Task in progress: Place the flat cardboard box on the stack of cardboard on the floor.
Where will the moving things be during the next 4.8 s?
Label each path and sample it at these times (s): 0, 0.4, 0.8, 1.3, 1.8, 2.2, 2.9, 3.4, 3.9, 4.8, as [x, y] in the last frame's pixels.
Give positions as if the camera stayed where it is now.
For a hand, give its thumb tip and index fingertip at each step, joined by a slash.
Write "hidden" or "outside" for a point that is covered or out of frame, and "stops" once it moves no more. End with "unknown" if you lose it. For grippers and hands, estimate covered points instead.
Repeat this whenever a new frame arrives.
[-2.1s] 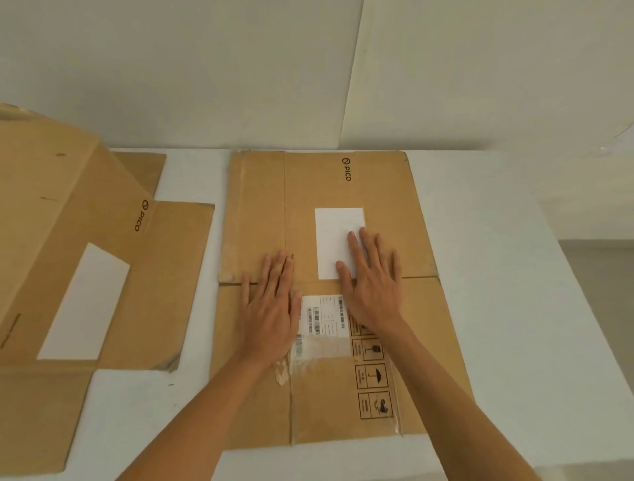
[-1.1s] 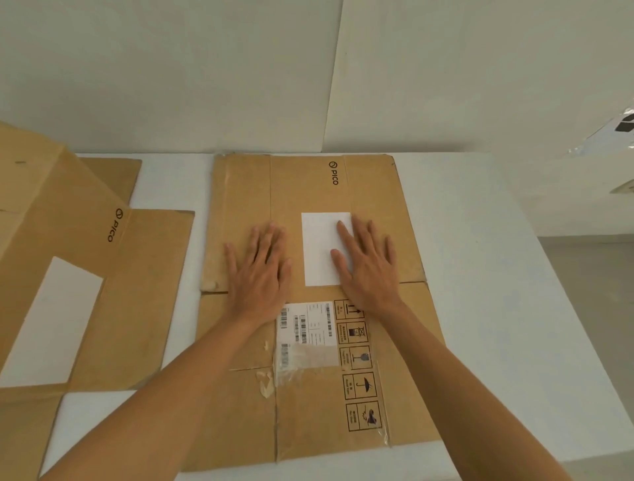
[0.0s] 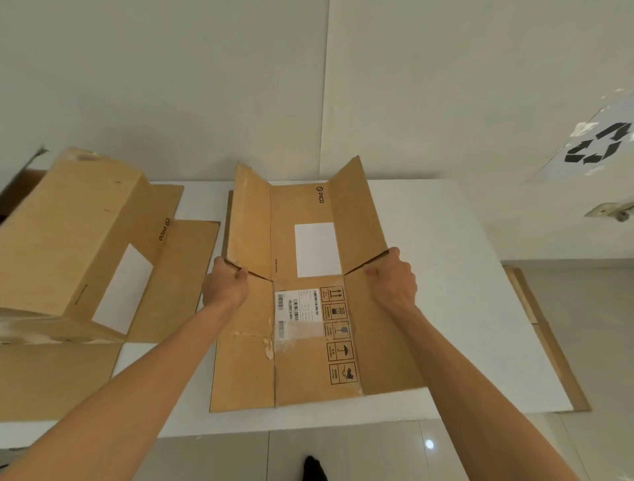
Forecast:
flattened cardboard box with barcode label: [309, 283] [323, 296] outside hidden hidden hidden outside outside outside [508, 328]
left hand: [243, 268]/[230, 270] [224, 278]/[212, 261] outside/[125, 357] unknown
right hand: [374, 267]/[386, 262] [423, 273]/[443, 265] outside unknown

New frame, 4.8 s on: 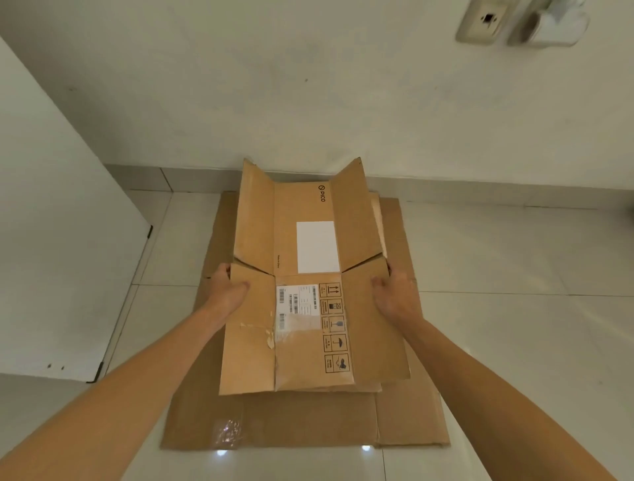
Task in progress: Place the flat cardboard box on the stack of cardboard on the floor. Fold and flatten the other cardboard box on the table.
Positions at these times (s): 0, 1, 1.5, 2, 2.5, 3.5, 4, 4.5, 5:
left hand: [248, 284]/[241, 270] [242, 299]/[238, 266] [245, 274]/[235, 235] unknown
right hand: [376, 275]/[376, 264] [344, 293]/[358, 266] [338, 261]/[355, 232] unknown

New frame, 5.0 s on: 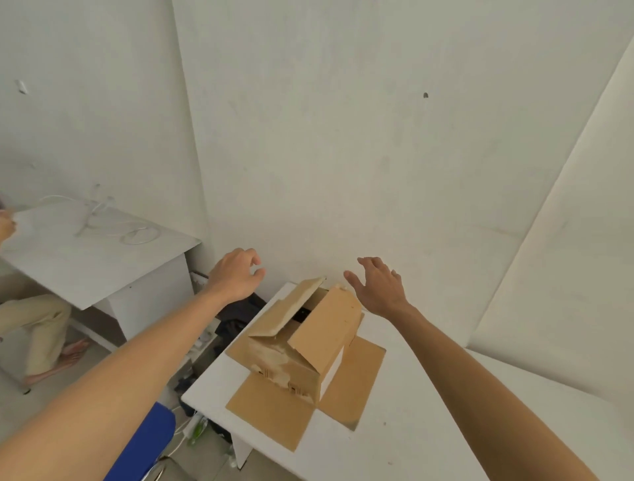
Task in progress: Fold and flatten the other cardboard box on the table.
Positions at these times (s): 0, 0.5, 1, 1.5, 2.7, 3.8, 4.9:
cardboard box with torn surface patch: [302, 347] [302, 347] [306, 341] [321, 350] [315, 345] [316, 345] [306, 346]
left hand: [263, 267]/[259, 262] [286, 270]/[285, 264] [300, 311]/[301, 297] [312, 323]/[301, 295] [288, 290]/[285, 291] [288, 301]/[285, 295] [279, 363]/[287, 367]
right hand: [347, 271]/[360, 260] [342, 279]/[357, 278] [314, 297]/[338, 296] [349, 326]/[382, 318] [338, 312]/[361, 315] [351, 305]/[362, 298] [355, 345]/[373, 344]

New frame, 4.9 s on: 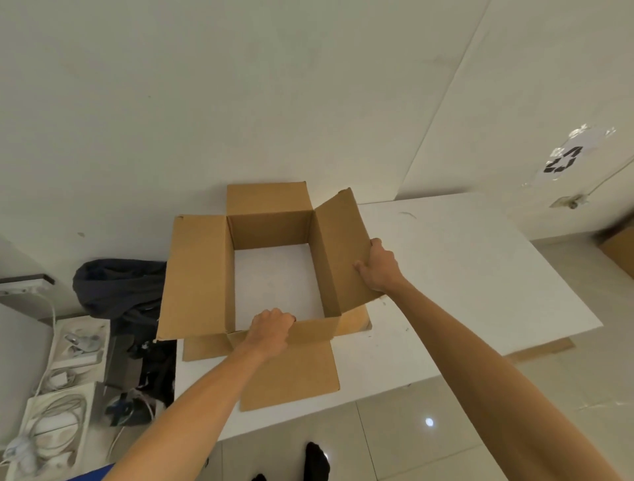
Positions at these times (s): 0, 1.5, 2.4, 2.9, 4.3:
cardboard box with torn surface patch: [279, 288] [298, 286] [295, 306] [291, 292] [307, 284]
left hand: [280, 330]/[287, 326] [261, 290]/[269, 255] [283, 298]/[269, 274] [240, 260]/[250, 257] [231, 286]/[240, 292]
right hand: [355, 261]/[368, 248] [334, 196]/[327, 194] [282, 224]/[275, 241] [315, 209]/[309, 227] [353, 255]/[362, 255]

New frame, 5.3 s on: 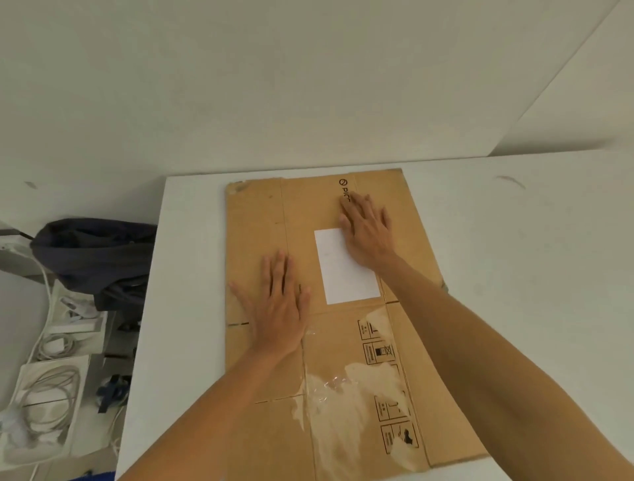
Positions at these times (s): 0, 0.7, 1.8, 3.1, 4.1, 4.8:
left hand: [303, 287]/[288, 257] [315, 344]/[312, 311] [262, 341]/[238, 322] unknown
right hand: [345, 214]/[345, 199] [356, 322]/[350, 291] [405, 326]/[449, 315] unknown

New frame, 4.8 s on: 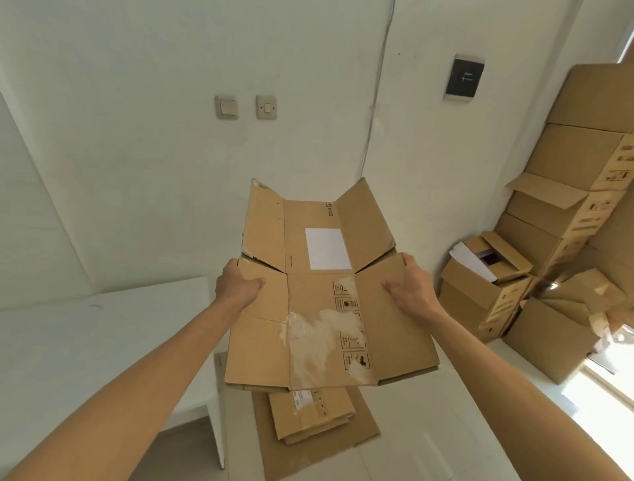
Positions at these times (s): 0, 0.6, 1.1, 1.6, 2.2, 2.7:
cardboard box with torn surface patch: [322, 281] [382, 271] [380, 303] [356, 369] [348, 398] [317, 367]
left hand: [265, 278]/[246, 265] [332, 280]/[308, 271] [340, 325]/[327, 314] [321, 387]/[311, 377] [318, 418]/[306, 410] [291, 381]/[285, 375]
right hand: [385, 280]/[396, 258] [436, 265]/[438, 247] [423, 300]/[426, 280] [391, 362]/[395, 342] [380, 387]/[385, 367] [343, 364]/[347, 351]

